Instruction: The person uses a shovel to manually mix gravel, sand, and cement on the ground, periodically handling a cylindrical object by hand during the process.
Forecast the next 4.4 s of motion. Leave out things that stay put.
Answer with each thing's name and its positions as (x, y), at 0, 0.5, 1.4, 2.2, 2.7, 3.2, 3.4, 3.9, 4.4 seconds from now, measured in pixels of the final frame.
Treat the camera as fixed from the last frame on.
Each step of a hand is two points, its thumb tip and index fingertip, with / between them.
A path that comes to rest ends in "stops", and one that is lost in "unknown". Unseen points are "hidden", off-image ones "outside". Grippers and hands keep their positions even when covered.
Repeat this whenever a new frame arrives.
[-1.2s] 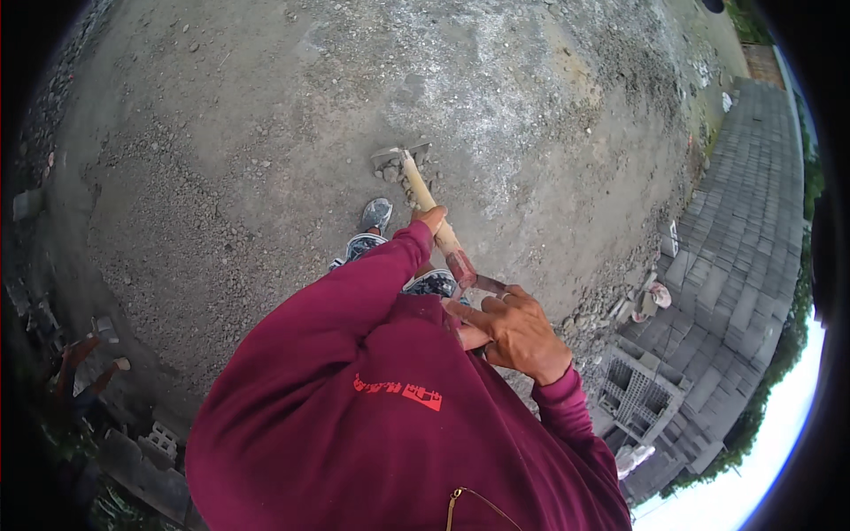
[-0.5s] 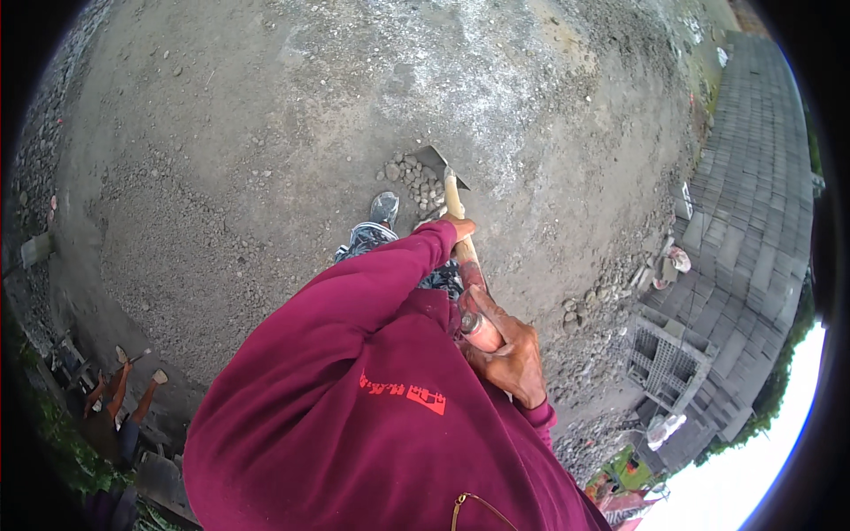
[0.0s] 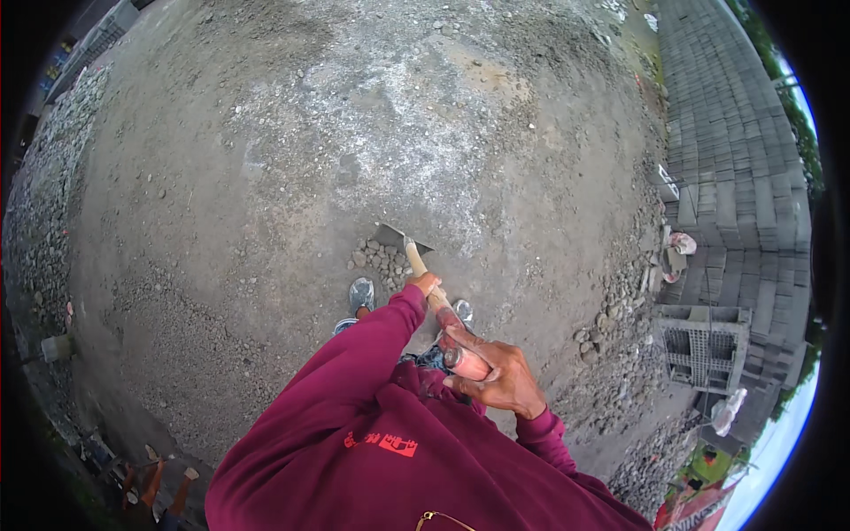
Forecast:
wooden shovel with red handle: (433, 292) (525, 329) (380, 301) (395, 402) (496, 437) (552, 450) (557, 458) (596, 493) (595, 516)
small pile of gray stones: (384, 262) (384, 262) (304, 212) (249, 278) (377, 322) (560, 406) (595, 418) (643, 432) hidden
left hand: (437, 279)/(433, 280) (497, 297)/(496, 301) (360, 267)/(357, 272) (324, 316)/(326, 319) (449, 368)/(443, 368) (530, 397)/(522, 396) (555, 415)/(549, 414) (604, 467)/(601, 464) (596, 502)/(594, 499)
right hand: (454, 382)/(459, 331) (605, 414)/(610, 403) (466, 373)/(465, 379) (495, 458)/(490, 458) (564, 481)/(555, 479) (593, 488)/(583, 488) (579, 500)/(571, 501) outside outside

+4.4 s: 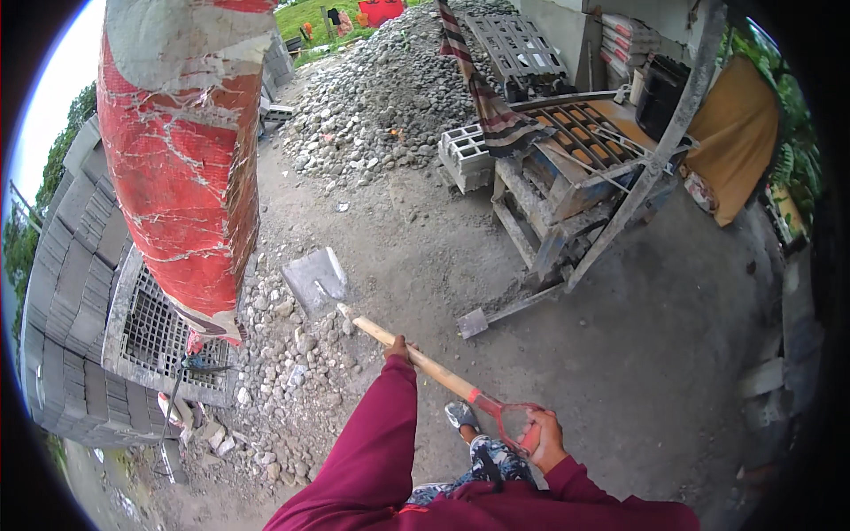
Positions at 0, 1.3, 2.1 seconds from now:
wooden shovel with red handle: (414, 357) outside outside
left hand: (398, 338)/(398, 342) outside outside

